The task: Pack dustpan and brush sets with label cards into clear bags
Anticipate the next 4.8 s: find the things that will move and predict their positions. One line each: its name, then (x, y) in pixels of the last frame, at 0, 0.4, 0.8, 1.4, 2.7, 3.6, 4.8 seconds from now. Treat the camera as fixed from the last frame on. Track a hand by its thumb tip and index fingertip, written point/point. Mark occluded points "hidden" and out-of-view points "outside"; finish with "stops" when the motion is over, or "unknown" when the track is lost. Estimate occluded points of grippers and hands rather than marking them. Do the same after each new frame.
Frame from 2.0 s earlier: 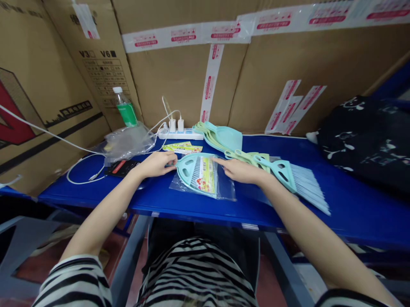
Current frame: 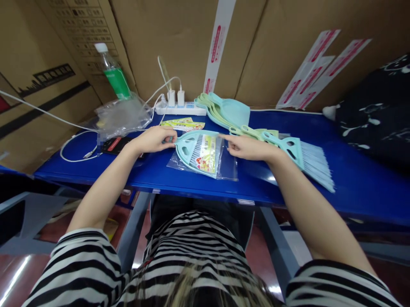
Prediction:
bagged blue dustpan and brush set with label: (200, 152) (198, 159) (195, 159) (195, 158) (198, 157) (206, 153) (207, 155)
left hand: (174, 146)/(170, 146) (172, 142)/(172, 143) (170, 136)/(181, 134) (187, 154)/(191, 138) (178, 173)/(198, 164) (179, 172)/(194, 176) (184, 177)/(179, 177)
right hand: (227, 149)/(211, 137) (229, 161)/(216, 155) (218, 171)/(205, 144) (210, 169)/(200, 144) (218, 167)/(203, 147) (222, 166)/(209, 157) (226, 175)/(217, 171)

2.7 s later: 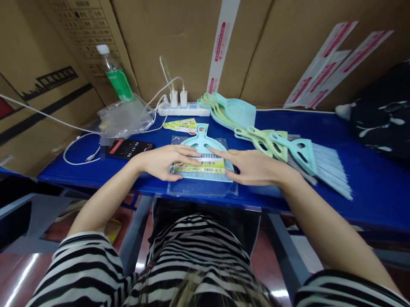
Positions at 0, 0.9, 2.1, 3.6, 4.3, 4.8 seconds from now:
bagged blue dustpan and brush set with label: (202, 160) (211, 156) (212, 159) (210, 155) stops
left hand: (181, 177)/(202, 168) (183, 176)/(198, 181) (188, 182)/(182, 182) (191, 164)/(180, 170) (188, 160)/(186, 163) (183, 155)/(181, 157)
right hand: (223, 171)/(207, 149) (228, 170)/(214, 160) (232, 180)/(222, 175) (227, 171)/(238, 175) (225, 168)/(224, 164) (227, 164)/(221, 162)

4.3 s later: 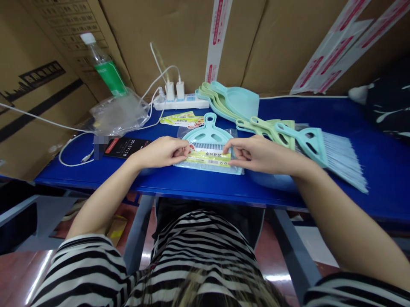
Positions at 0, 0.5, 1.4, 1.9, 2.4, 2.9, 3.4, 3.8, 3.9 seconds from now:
left hand: (186, 158)/(184, 160) (180, 152)/(178, 154) (177, 153)/(179, 160) (179, 154)/(176, 160) (184, 159)/(197, 161) (189, 160)/(202, 158) (177, 153)/(191, 157) (168, 148)/(179, 156) (171, 150)/(177, 158)
right hand: (226, 164)/(225, 159) (227, 160)/(222, 157) (237, 158)/(229, 158) (237, 156)/(227, 159) (236, 154)/(227, 158) (217, 158)/(206, 160) (230, 156)/(215, 162) unknown

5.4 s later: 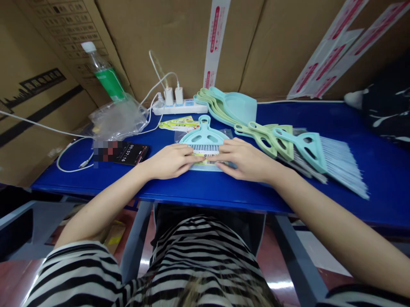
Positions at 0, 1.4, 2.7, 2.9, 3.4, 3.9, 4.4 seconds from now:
bagged blue dustpan and brush set with label: (204, 149) (205, 149) (206, 154) (206, 154) (207, 155) (209, 154) (211, 155)
left hand: (192, 163)/(204, 161) (180, 155)/(176, 161) (176, 163)/(169, 162) (179, 164)/(169, 164) (184, 153)/(173, 159) (182, 149)/(173, 155) (182, 151)/(174, 158)
right hand: (216, 164)/(204, 164) (225, 160)/(243, 163) (232, 165)/(247, 161) (229, 165)/(249, 162) (231, 145)/(251, 148) (231, 149)/(249, 149) (239, 155)/(247, 149)

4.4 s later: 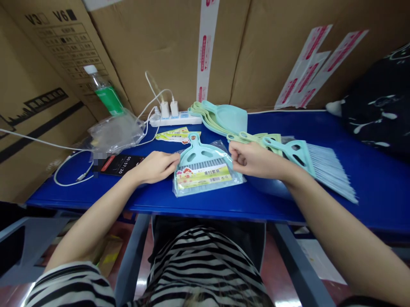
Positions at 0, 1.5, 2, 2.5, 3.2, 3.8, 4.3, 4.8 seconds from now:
bagged blue dustpan and brush set with label: (203, 166) hidden hidden (286, 117) stops
light blue hand brush: (308, 159) (308, 159) (308, 159) (308, 159) (306, 158) (298, 156) (289, 158) (290, 157)
left hand: (177, 162)/(170, 169) (183, 173)/(180, 181) (184, 172)/(180, 180) (184, 172)/(179, 180) (186, 173)/(180, 180) (190, 173)/(189, 175) (208, 157)/(212, 155) (222, 127)/(223, 130)

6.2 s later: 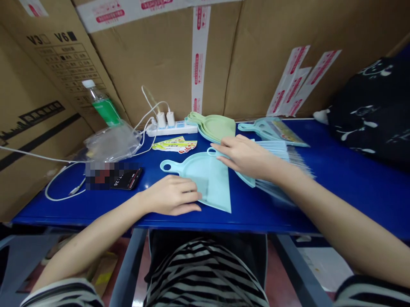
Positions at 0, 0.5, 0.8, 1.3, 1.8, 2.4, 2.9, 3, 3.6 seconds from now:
light blue hand brush: (256, 159) (230, 174) (213, 175) (211, 181) (207, 182) stops
left hand: (199, 200)/(195, 196) (169, 159)/(170, 165) (164, 161)/(167, 164) (168, 159)/(173, 163) (181, 164)/(179, 170) (184, 166)/(178, 173) (184, 167)/(180, 172) stops
right hand: (215, 157)/(209, 151) (193, 173)/(186, 163) (179, 169)/(176, 161) (179, 175)/(172, 167) (180, 178)/(174, 160) (184, 173)/(176, 161) stops

